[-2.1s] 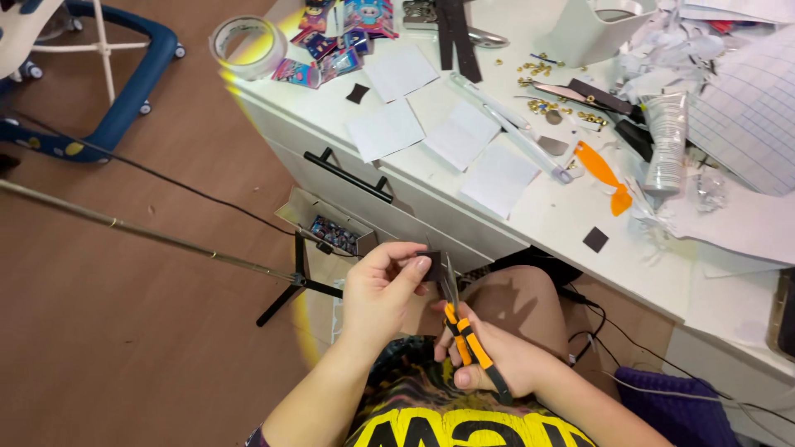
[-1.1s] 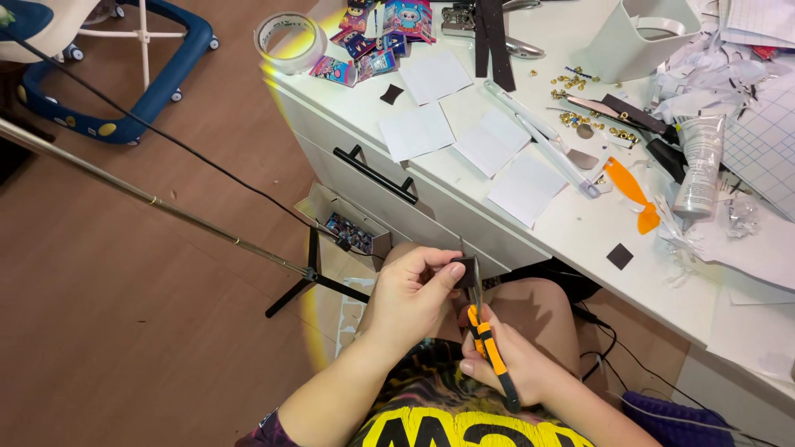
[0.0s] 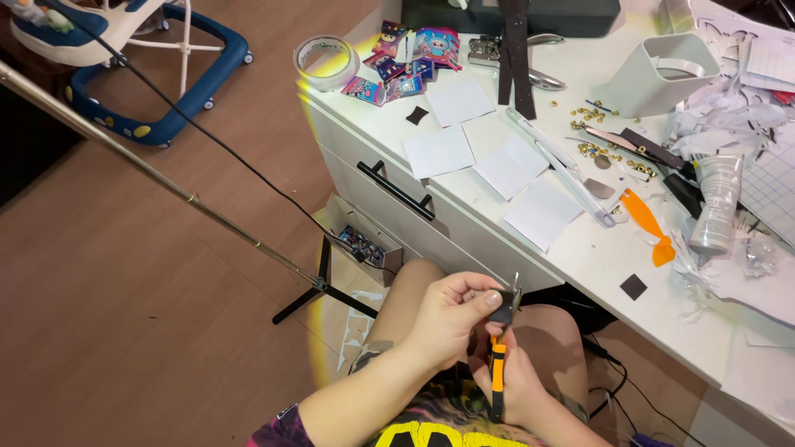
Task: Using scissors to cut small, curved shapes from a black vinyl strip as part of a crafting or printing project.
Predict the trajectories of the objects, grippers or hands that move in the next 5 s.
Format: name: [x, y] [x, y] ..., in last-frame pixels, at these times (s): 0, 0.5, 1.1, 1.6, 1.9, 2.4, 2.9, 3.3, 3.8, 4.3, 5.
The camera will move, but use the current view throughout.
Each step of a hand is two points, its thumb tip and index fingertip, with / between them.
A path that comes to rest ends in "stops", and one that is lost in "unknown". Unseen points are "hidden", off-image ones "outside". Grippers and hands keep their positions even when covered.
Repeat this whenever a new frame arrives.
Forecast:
orange and black scissors: [499, 348] [502, 347] [525, 338] [527, 335] [535, 334] [632, 328] [652, 333] [653, 336] [654, 334] [644, 339] [643, 340]
small curved black vinyl piece: [503, 307] [506, 313] [414, 149] stops
white craft knife with clear cap: [584, 196] [584, 196] [584, 196] [584, 196] [584, 196] [584, 196] [584, 195] [603, 185] [586, 202] stops
long white pen-like tool: [540, 139] [540, 139] [540, 139] [540, 139] [540, 139] [540, 139] [583, 164] [580, 153] [576, 133] stops
left hand: [498, 297]/[498, 291] [499, 303]/[503, 296] [413, 141]/[415, 140] [417, 133]/[414, 138] [444, 135]/[442, 133] [539, 172]/[528, 185] [548, 142]/[565, 157] [560, 134]/[577, 146] [512, 167]/[533, 153] [518, 165]/[507, 166] [510, 132]/[518, 136]
right hand: [475, 357]/[477, 333] [478, 345]/[486, 349] [494, 346]/[507, 328] [493, 346]/[508, 326] [499, 345]/[514, 321] [583, 332]/[600, 316] [601, 333]/[618, 316] [602, 336]/[617, 321] [602, 336]/[618, 318] [593, 341]/[609, 323] [590, 344]/[604, 325]

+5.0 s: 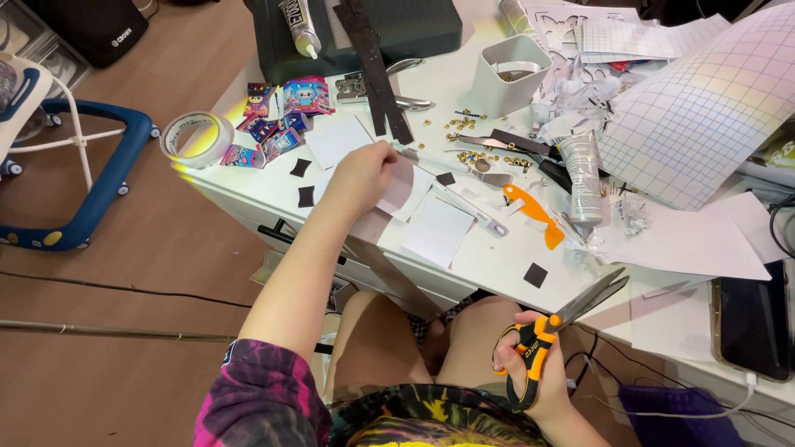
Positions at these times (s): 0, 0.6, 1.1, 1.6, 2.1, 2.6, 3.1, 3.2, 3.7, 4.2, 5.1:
orange and black scissors: [547, 329] [568, 323] [535, 248] [586, 240] [540, 257] [531, 279] [533, 291] [533, 291] [527, 292] [452, 364] [463, 363]
small black vinyl square: [535, 274] [535, 274] [523, 277] [509, 280] [475, 309] [466, 315] [459, 326] [458, 325] [453, 317] [425, 302] [442, 322]
small black vinyl square: [446, 179] [446, 179] [462, 216] [481, 260] [469, 309] hidden hidden hidden hidden hidden hidden
left hand: [383, 165]/[392, 166] [456, 174]/[442, 160] [461, 167]/[463, 163] [474, 259]/[476, 250] [462, 313]/[470, 295] [451, 342]/[460, 332] [447, 337]/[447, 313] [446, 333]/[446, 313] [439, 322]/[437, 307] [409, 304]/[413, 294] [426, 327]/[430, 317]
right hand: [503, 347]/[513, 323] [519, 331]/[543, 309] [551, 291]/[555, 252] [516, 273]/[553, 242] [472, 303]/[506, 268] [474, 317]/[497, 285] [468, 331]/[499, 294] [468, 331]/[499, 295] [469, 323]/[496, 292] [438, 420]/[430, 345] [431, 402]/[447, 356]

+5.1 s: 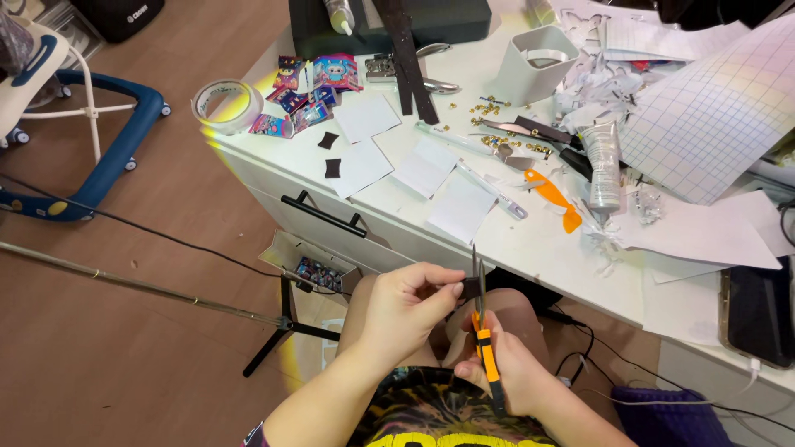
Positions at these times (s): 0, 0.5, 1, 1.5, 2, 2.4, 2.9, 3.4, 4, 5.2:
orange and black scissors: [483, 333] [498, 344] [553, 328] [503, 304] [452, 341] [452, 342] [459, 343] [464, 342] [509, 321] [506, 294]
small black vinyl square: [471, 287] [484, 313] [485, 321] [446, 309] [430, 293] [431, 295] [438, 296] [448, 302] [454, 306] [459, 325]
left hand: [457, 287]/[461, 280] [470, 312]/[475, 304] [472, 325]/[475, 317] [443, 311]/[444, 300] [428, 293]/[428, 287] [431, 295]/[429, 290] [436, 296]/[434, 293] [444, 300]/[441, 294] [449, 305]/[443, 297] [455, 329]/[458, 317]
right hand: [453, 367]/[467, 327] [462, 379]/[468, 335] [488, 327]/[523, 309] [466, 347]/[472, 300] [439, 391]/[427, 334] [439, 393]/[426, 329] [436, 376]/[434, 335] [440, 366]/[437, 329] [457, 348]/[479, 313] [470, 321]/[480, 288]

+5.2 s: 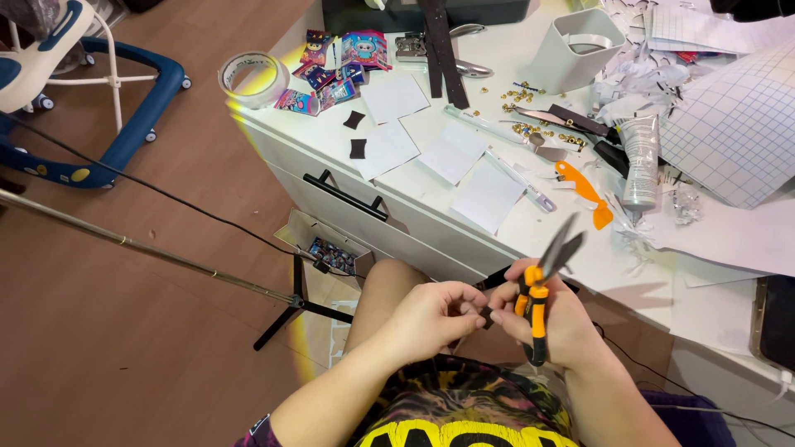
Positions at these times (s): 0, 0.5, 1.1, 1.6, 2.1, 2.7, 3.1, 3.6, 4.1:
orange and black scissors: [537, 288] [479, 330] [483, 332] [482, 335] [485, 335] [490, 332] [489, 340] [497, 341] [492, 333]
small black vinyl square: [486, 317] [460, 276] [465, 282] [465, 286] [471, 285] [479, 284] [484, 295] [498, 307] [499, 308]
left hand: [482, 320]/[485, 309] [457, 278]/[448, 277] [462, 287]/[453, 286] [462, 289]/[451, 287] [470, 291]/[460, 286] [470, 289]/[470, 271] [475, 284]/[477, 286] [490, 294]/[493, 293] [492, 293]/[493, 297]
right hand: [497, 313]/[509, 281] [468, 380]/[453, 315] [475, 384]/[456, 312] [476, 388]/[453, 320] [459, 370]/[458, 329] [468, 365]/[469, 315] [463, 367]/[463, 340] [468, 358]/[472, 337] [460, 343]/[466, 316]

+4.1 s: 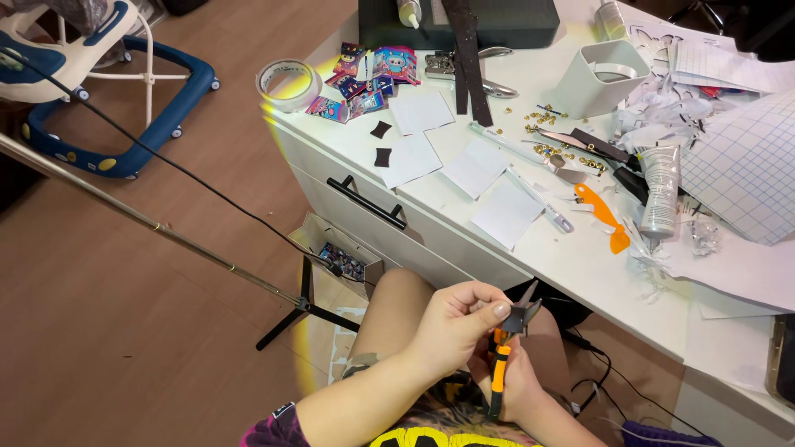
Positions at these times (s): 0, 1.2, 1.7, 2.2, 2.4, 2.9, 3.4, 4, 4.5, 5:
orange and black scissors: [502, 348] [538, 321] [551, 303] [549, 308] [554, 310] [581, 306] [612, 292] [616, 294] [674, 304] [661, 296]
small black vinyl square: [513, 320] [441, 196] stops
left hand: [506, 305]/[507, 309] [438, 192]/[427, 176] [509, 291]/[492, 245] [523, 276]/[516, 275] [523, 284]/[512, 287] [497, 272]/[490, 279] [495, 312]/[479, 313] [492, 299]/[487, 305] [569, 178]/[558, 190] [608, 162]/[613, 170]
right hand: [469, 355]/[477, 328] [521, 331]/[540, 309] [533, 323]/[575, 281] [545, 316]/[574, 287] [545, 322]/[580, 289] [625, 340]/[609, 287] [578, 306]/[639, 275] [570, 306]/[626, 266] [611, 312]/[646, 279] [602, 308]/[632, 273]

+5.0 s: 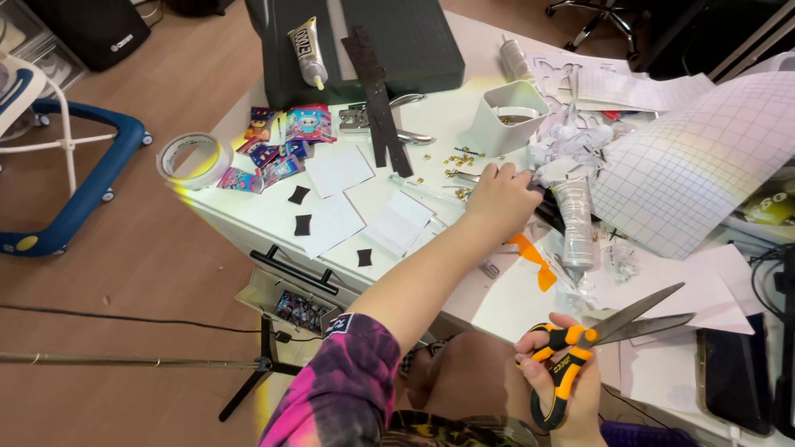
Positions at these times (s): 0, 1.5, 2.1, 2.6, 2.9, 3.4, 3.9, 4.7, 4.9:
orange and black scissors: [579, 341] [609, 278] [525, 298] [474, 383] [483, 363] [475, 354] [474, 364] [430, 408] [444, 415]
short black vinyl strip: hidden [536, 253] [452, 282] [418, 349] [420, 346] [414, 344] [416, 349] [389, 325] [419, 324]
left hand: [519, 202]/[526, 208] [473, 166]/[464, 158] [445, 289]/[443, 265] [414, 363]/[413, 349] [405, 379]/[418, 352] [401, 364]/[395, 375] [398, 366]/[410, 367] [372, 357]/[356, 328] [390, 346]/[402, 338]
right hand: [527, 361]/[551, 319] [544, 275]/[585, 263] [466, 322]/[492, 287] [427, 393]/[451, 361] [429, 367]/[458, 350] [420, 378]/[446, 347] [419, 378]/[447, 357] outside/[408, 391] outside/[423, 404]

